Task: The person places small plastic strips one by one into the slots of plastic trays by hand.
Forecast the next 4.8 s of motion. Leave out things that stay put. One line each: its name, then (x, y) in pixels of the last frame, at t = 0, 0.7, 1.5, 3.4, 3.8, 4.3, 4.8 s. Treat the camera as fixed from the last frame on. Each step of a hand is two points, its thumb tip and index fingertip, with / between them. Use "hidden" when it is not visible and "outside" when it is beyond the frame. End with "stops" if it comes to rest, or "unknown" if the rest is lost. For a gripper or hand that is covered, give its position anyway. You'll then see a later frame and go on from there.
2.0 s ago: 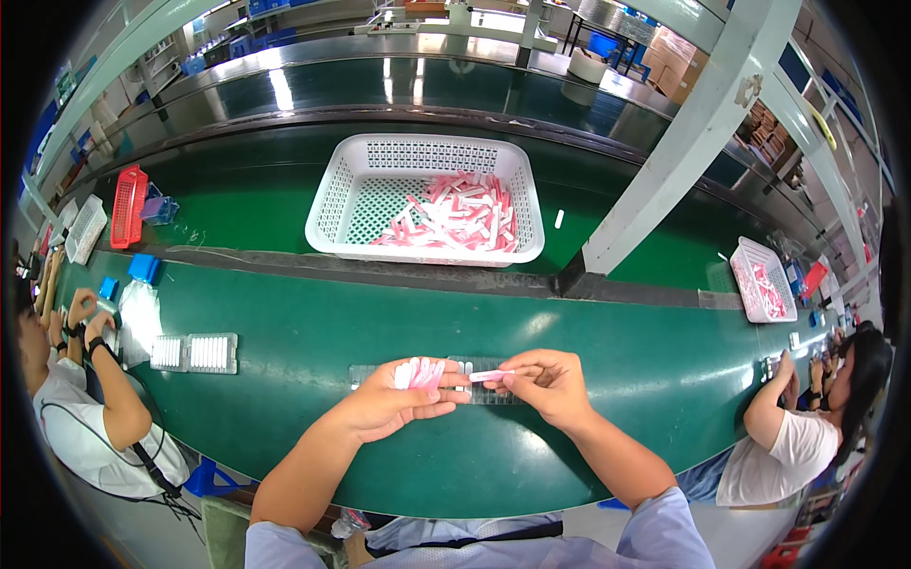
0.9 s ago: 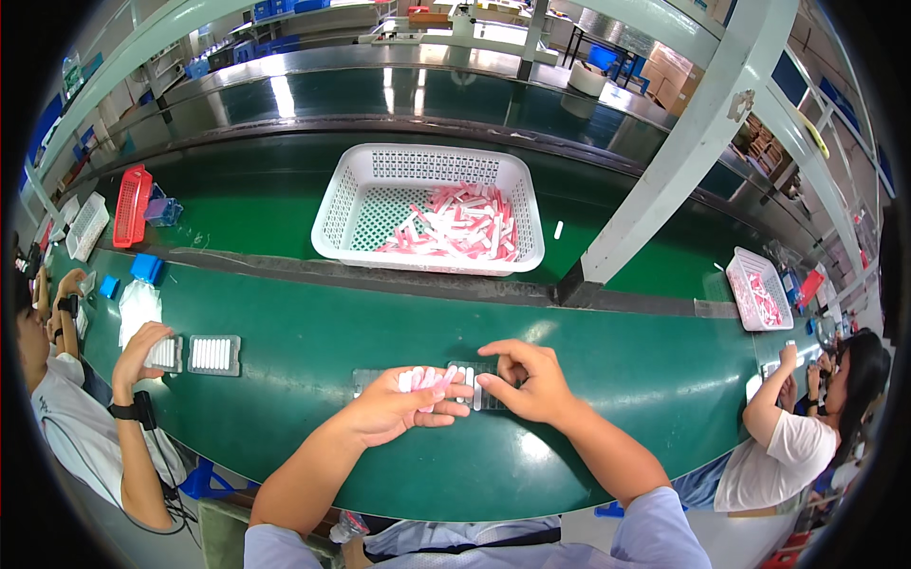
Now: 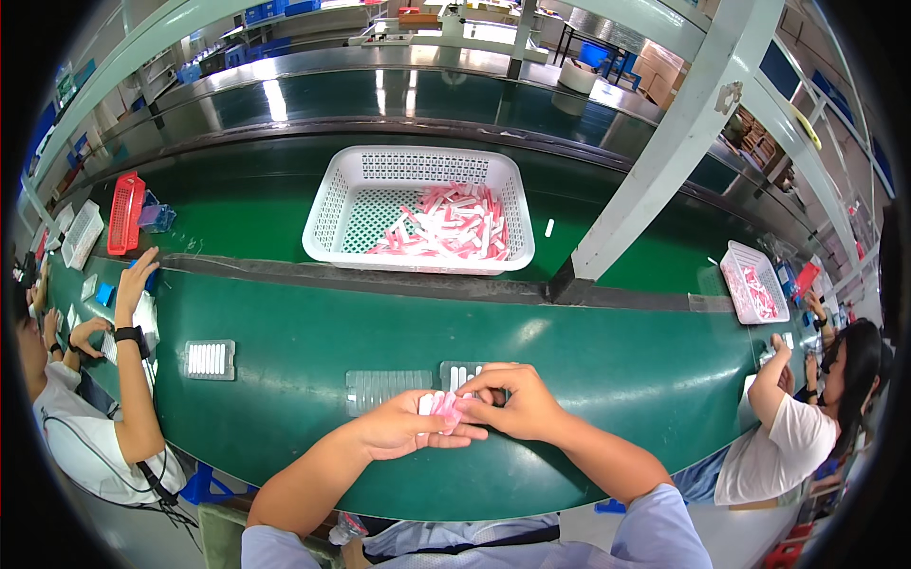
pink and white plastic strip: (453, 407) (483, 384) (483, 384) (483, 384) (483, 384) (483, 384) hidden
left hand: (458, 417)/(478, 403) (450, 399)/(468, 385) (463, 414)/(480, 404) (464, 418)/(479, 413) (460, 419)/(476, 414) (447, 421)/(467, 403) (452, 423)/(467, 394)
right hand: (471, 399)/(467, 385) (492, 381)/(495, 343) (509, 354)/(508, 357) (516, 426)/(518, 389) (515, 412)/(517, 382) (509, 423)/(507, 391) (508, 428)/(506, 402)

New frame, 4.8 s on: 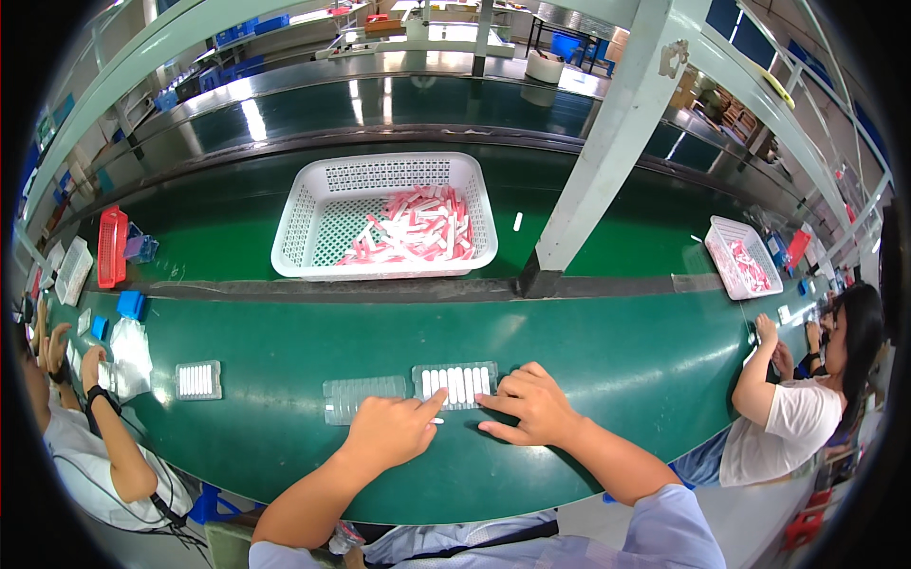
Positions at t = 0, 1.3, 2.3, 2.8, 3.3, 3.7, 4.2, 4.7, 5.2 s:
bunch of pink and white strips: (430, 421) (292, 346) (377, 462) (382, 461) (335, 420) (371, 374) (389, 384) (398, 393) (403, 401)
clear slotted plastic tray: (455, 385) (506, 355) (244, 373) (227, 379) stops
clear slotted plastic tray: (364, 400) (364, 400) (409, 447) (395, 459) (367, 408) (399, 363) (391, 361) stops
clear slotted plastic tray: hidden (191, 339) (191, 339) (200, 339) (423, 321) (478, 366) stops
left hand: (432, 426)/(444, 395) (302, 342)/(310, 331) (404, 460)/(387, 437) (413, 467)/(390, 440) (363, 436)/(340, 397) (397, 389)/(378, 348) (397, 377)/(422, 366) (414, 398)/(431, 378) (414, 400)/(438, 393)
right hand: (488, 427)/(483, 401) (529, 380)/(532, 327) (270, 393)/(250, 350) (212, 369)/(212, 342) (452, 352)/(453, 336) (510, 391)/(510, 374) (419, 406)/(411, 359) (417, 400)/(416, 366) (433, 401)/(428, 389)

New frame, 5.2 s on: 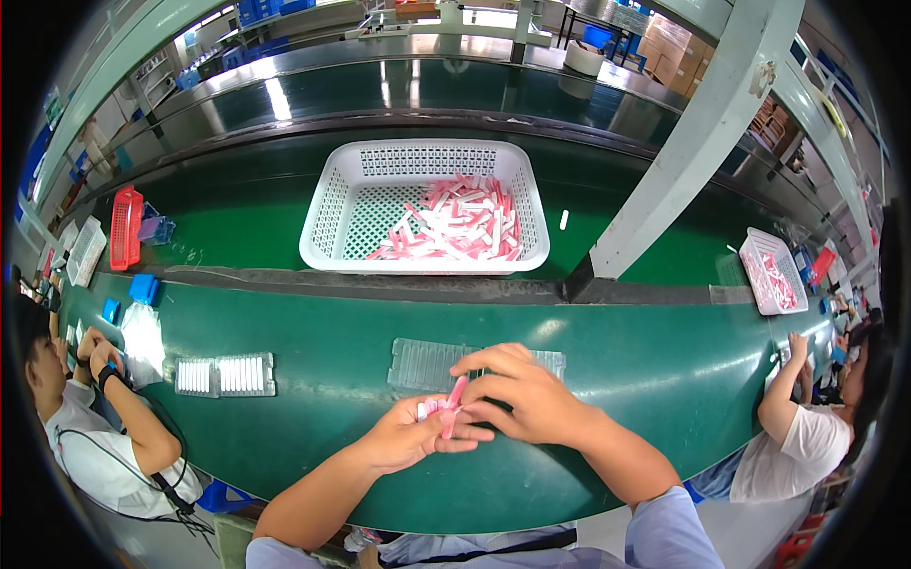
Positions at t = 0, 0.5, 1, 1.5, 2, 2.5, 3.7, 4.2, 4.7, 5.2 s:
bunch of pink and white strips: (440, 408) (439, 404) (440, 404) (438, 405) (438, 393) (435, 390) (430, 409) (448, 430) (392, 386) (359, 359)
pink and white plastic strip: (457, 393) (464, 400) (493, 433) stops
pink and white plastic strip: hidden hidden (462, 393) (469, 386) (495, 372) (489, 369) stops
pink and white plastic strip: hidden hidden hidden hidden hidden hidden (482, 368) (478, 430) (491, 366) (498, 369)
pink and white plastic strip: hidden hidden hidden hidden hidden hidden hidden hidden (420, 384) (391, 363)
left hand: (453, 409)/(476, 400) (443, 401)/(465, 410) (450, 405)/(468, 412) (451, 404)/(467, 406) (447, 391)/(459, 393) (445, 387)/(455, 396) (456, 402)/(471, 406) (465, 435)/(463, 452) (418, 381)/(412, 388) (388, 363)/(367, 373)
right hand: (475, 412)/(471, 400) (487, 400)/(466, 386) (482, 394)/(468, 377) (485, 377)/(479, 377) (502, 398)/(502, 377) (507, 398)/(492, 369) (497, 363)/(488, 359) (488, 436)/(475, 430) (499, 360)/(497, 352) (500, 363)/(499, 342)

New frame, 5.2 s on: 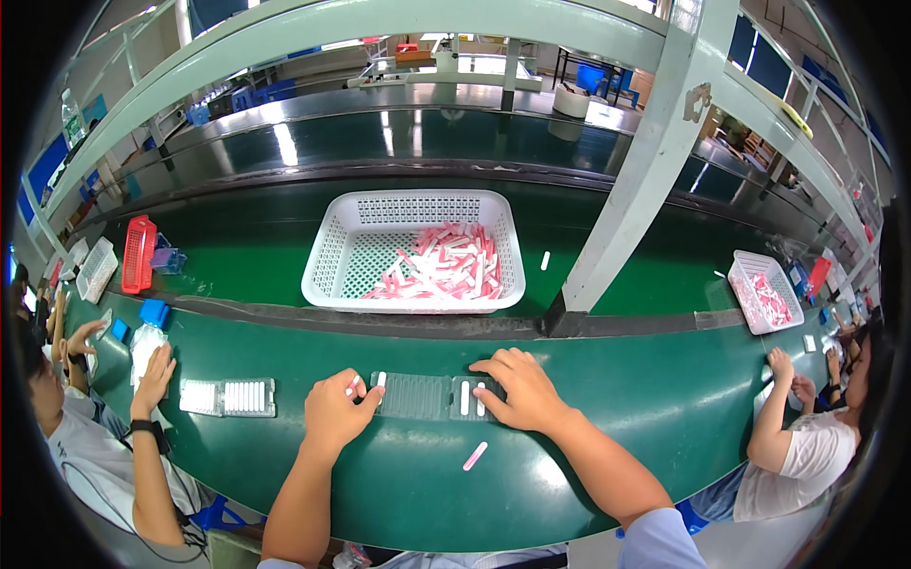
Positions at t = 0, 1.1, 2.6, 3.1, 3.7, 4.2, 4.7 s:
bunch of pink and white strips: (353, 387) (339, 382) (442, 457) (449, 468) (383, 445) hidden hidden
pink and white plastic strip: (474, 455) (496, 419) (481, 390) stops
pink and white plastic strip: hidden hidden hidden hidden (449, 403) (398, 395) (399, 394)
left hand: (379, 392)/(360, 400) (363, 371)/(354, 386) (464, 466)/(485, 456) (461, 465)/(491, 470) (404, 446)/(417, 446) (376, 422)/(379, 403) (383, 415)/(382, 397)
right hand: (482, 391)/(481, 373) (504, 419)/(505, 428) (462, 453)/(455, 439) (464, 448)/(459, 446) (471, 410)/(471, 401) (405, 436)/(393, 409) (418, 436)/(399, 404)

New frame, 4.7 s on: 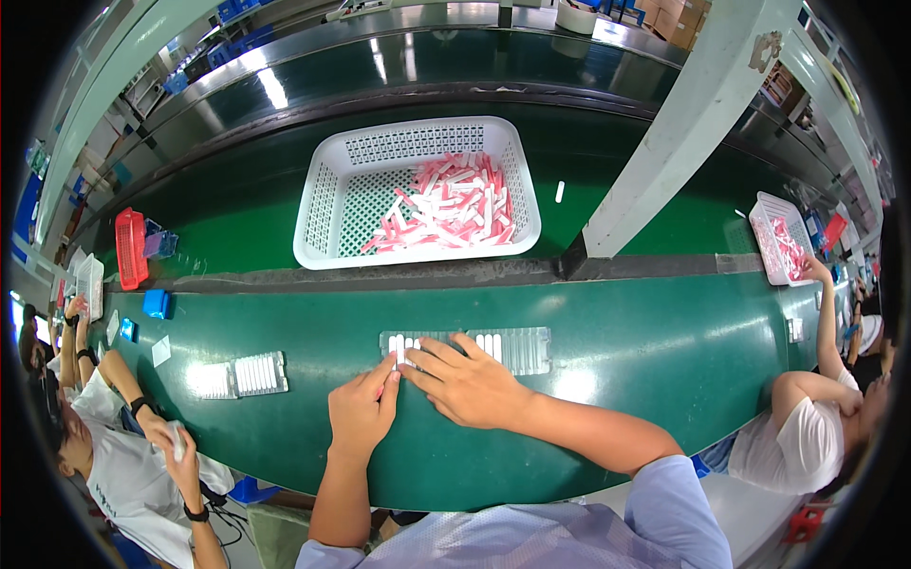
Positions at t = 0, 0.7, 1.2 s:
pink and white plastic strip: (417, 351) (438, 368) (429, 346)
right hand: (434, 396)/(411, 365) (463, 372)/(457, 359) (457, 362)/(457, 362)

